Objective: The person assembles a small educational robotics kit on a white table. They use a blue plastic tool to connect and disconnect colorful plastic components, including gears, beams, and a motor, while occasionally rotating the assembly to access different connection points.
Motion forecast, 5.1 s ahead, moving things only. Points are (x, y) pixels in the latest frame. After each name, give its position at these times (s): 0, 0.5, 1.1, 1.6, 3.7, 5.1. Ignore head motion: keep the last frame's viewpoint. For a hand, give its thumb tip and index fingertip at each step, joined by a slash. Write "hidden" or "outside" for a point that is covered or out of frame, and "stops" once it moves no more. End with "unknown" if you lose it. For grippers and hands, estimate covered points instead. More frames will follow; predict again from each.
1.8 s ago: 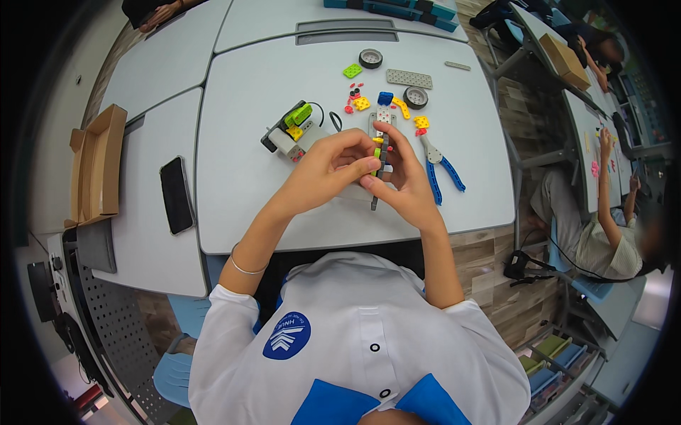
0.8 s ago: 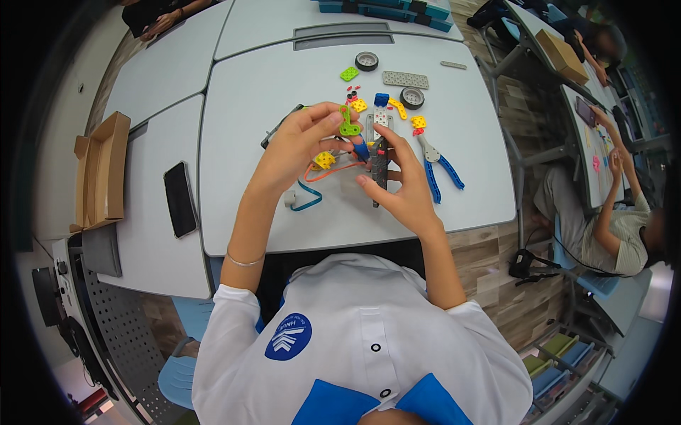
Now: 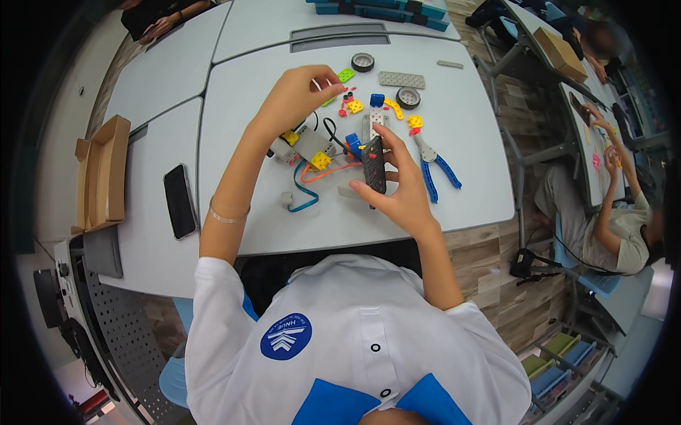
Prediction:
dark gray perforated plate: (373, 167) (366, 161) (380, 149) (386, 174) (388, 151) (386, 168)
gray motor block with black cable: (350, 188) (350, 188) (363, 174) (362, 163) (292, 155) (307, 140)
left hand: (340, 96)/(332, 94) (356, 149)/(360, 151) (364, 190)/(365, 158) (358, 174)/(358, 145) (322, 155)/(320, 140) (316, 136)/(319, 115)
right hand: (352, 187)/(375, 127) (352, 180)/(366, 126) (383, 146)/(370, 131) (366, 183)/(371, 144) (381, 171)/(391, 115) (434, 181)/(451, 158)

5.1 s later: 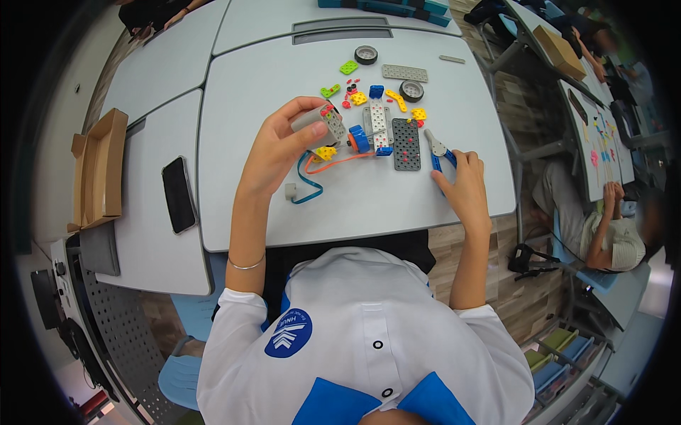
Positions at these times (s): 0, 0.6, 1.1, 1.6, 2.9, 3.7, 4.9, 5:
gray motor block with black cable: (320, 125) (331, 127) (328, 129) (329, 129) (287, 103) (313, 115) hidden hidden
blue-handled pliers: (441, 154) (411, 137) (404, 130) (400, 130) (445, 106) (424, 113) (446, 106) (449, 107)
left hand: (324, 125)/(326, 105) (343, 125)/(343, 109) (338, 125)/(341, 113) (345, 127)/(341, 118) (293, 96)/(297, 87) (330, 106)/(331, 101) (395, 106)/(391, 96) (404, 99)/(394, 94)
right hand: (437, 174)/(454, 152) (411, 161)/(418, 119) (409, 149)/(416, 101) (405, 148)/(413, 104) (441, 118)/(453, 105) (426, 124)/(429, 101) (444, 116)/(453, 98) (448, 117)/(456, 99)

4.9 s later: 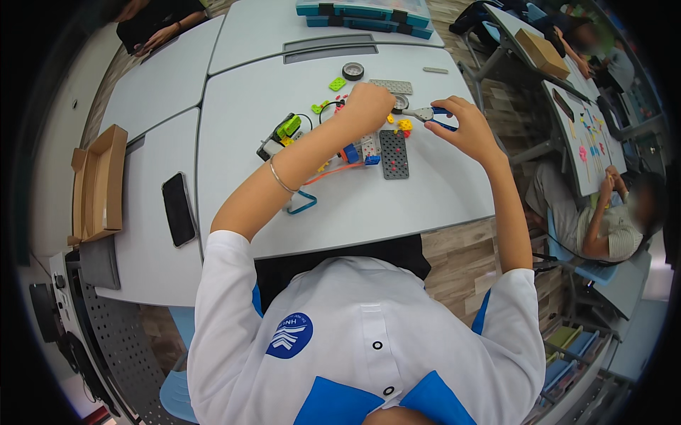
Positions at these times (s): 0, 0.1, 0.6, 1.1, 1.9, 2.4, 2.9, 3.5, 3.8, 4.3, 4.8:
gray motor block with black cable: hidden hidden (350, 88) (357, 89) (315, 78) (319, 93) hidden hidden hidden (286, 74) (270, 93)
blue-handled pliers: (430, 115) (433, 115) (401, 97) (397, 97) (417, 118) (414, 116) (412, 110) (434, 126) (441, 131) (441, 143) (441, 144)
left hand: (382, 119)/(378, 110) (391, 112)/(381, 108) (348, 59)/(357, 77) (353, 62)/(360, 80) (308, 52)/(318, 68) (325, 72)/(328, 82) (381, 110)/(383, 103) (379, 116)/(377, 111) (383, 103)/(380, 98) (294, 82)/(291, 65) (280, 97)/(271, 86)
right hand: (429, 125)/(437, 107) (433, 126)/(440, 108) (402, 110)/(413, 82) (396, 109)/(412, 89) (411, 125)/(426, 116) (415, 127)/(424, 110) (413, 122)/(422, 103) (430, 134)/(441, 120) (436, 139)/(447, 126) (440, 154)/(447, 137) (440, 154)/(447, 137)

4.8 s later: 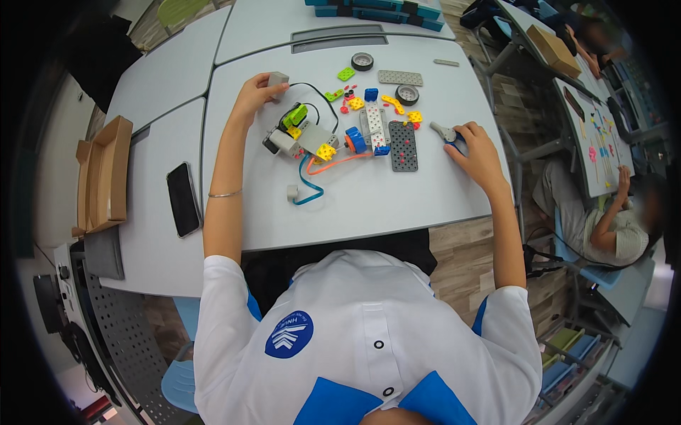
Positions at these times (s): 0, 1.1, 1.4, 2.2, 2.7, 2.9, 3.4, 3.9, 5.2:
dark gray perforated plate: (403, 147) (403, 147) (403, 147) (403, 147) (403, 147) (403, 147) (403, 145) (409, 123) (398, 116)
gray motor block with black cable: (278, 83) (291, 77) (312, 79) (367, 93) (367, 93) (323, 73) (295, 82) (299, 86) (299, 86)
left hand: (288, 87)/(279, 76) (291, 96)/(301, 64) (320, 99)/(321, 67) (365, 107)/(367, 89) (367, 105)/(365, 87) (330, 76)/(317, 67) (306, 87)/(288, 78) (385, 106)/(391, 112) (388, 133)/(393, 119)
right hand: (450, 148)/(457, 130) (449, 148)/(456, 130) (450, 149)/(457, 131) (375, 109)/(375, 89) (378, 108)/(379, 87) (402, 119)/(408, 96) (406, 142)/(410, 120) (416, 124)/(425, 98) (408, 137)/(407, 128)

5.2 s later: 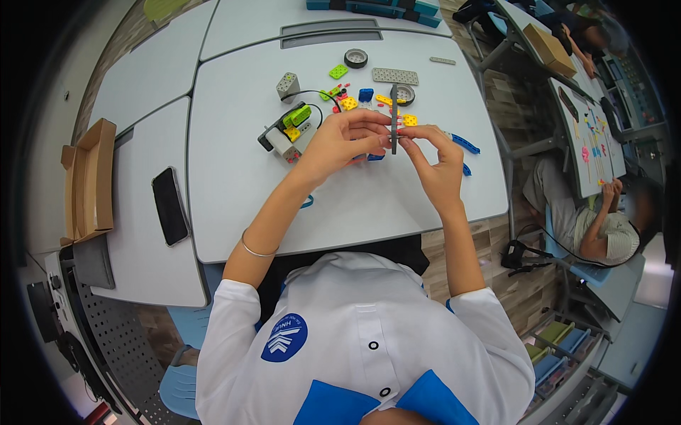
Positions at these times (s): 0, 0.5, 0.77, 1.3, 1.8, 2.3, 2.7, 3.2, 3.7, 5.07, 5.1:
dark gray perforated plate: (395, 120) (393, 125) (396, 124) (401, 124) (398, 118) (392, 129) (389, 130) (396, 133) (389, 150) (357, 116) (356, 115)
left hand: (383, 138)/(388, 122) (385, 133)/(389, 123) (385, 137)/(391, 127) (381, 138)/(389, 132) (380, 128)/(388, 123) (389, 138)/(397, 131) (386, 140)/(398, 130) (397, 148)/(383, 109) (389, 150)/(388, 120) (348, 99)/(352, 94) (347, 97)/(349, 93)
right hand: (403, 141)/(403, 131) (400, 142)/(401, 132) (399, 141)/(399, 133) (396, 147)/(397, 133) (397, 144)/(398, 126) (397, 145)/(401, 126) (395, 148)/(398, 129) (408, 133)/(411, 118) (411, 135)/(401, 129) (449, 163)/(464, 146) (448, 165)/(463, 147)

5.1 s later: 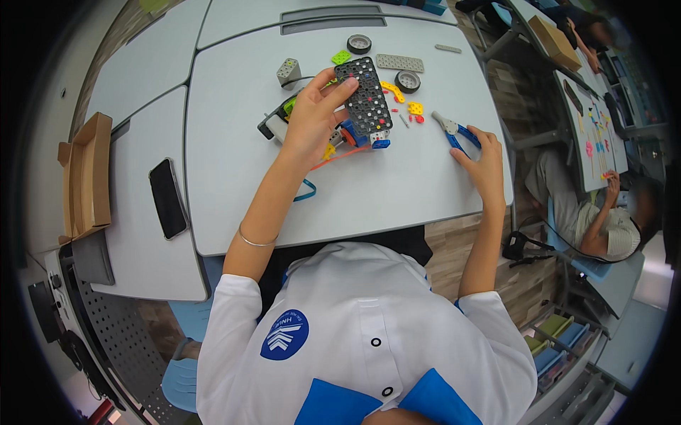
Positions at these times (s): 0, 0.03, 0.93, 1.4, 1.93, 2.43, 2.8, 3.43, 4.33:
dark gray perforated plate: (363, 96) (362, 95) (319, 104) (264, 119) (276, 106) (318, 97) (335, 115) stops
green L-shaped piece: (333, 74) (333, 74) (333, 74) (333, 74) (333, 74) (332, 76) (341, 94) (354, 90) (342, 65)
blue-handled pliers: (454, 131) (454, 131) (380, 123) (306, 166) (368, 148) stops
gray hub assembly with green and yellow parts: (279, 120) (279, 120) (267, 126) (225, 146) (231, 116) stops
white and blue beam assembly: (371, 135) (371, 135) (364, 120) (298, 139) (293, 145) stops
light gray perforated plate: (400, 63) (400, 63) (400, 63) (400, 63) (400, 63) (400, 63) (400, 63) (396, 55) (385, 50)
short thin gray beam: (448, 48) (448, 48) (448, 48) (448, 48) (448, 48) (448, 48) (448, 48) (445, 45) (399, 44)
left hand: (352, 79)/(356, 75) (351, 78)/(353, 74) (315, 91)/(320, 86) (263, 108)/(268, 106) (285, 67)/(287, 77) (327, 89)/(326, 73) (331, 105)/(328, 95) (347, 103)/(345, 93) (341, 71)/(338, 66)
right hand: (454, 148)/(469, 131) (453, 150)/(468, 132) (364, 148)/(375, 116) (300, 185)/(304, 152) (358, 163)/(376, 132) (360, 146)/(370, 121) (364, 167)/(369, 131) (406, 64)/(404, 51) (403, 47)/(401, 43)

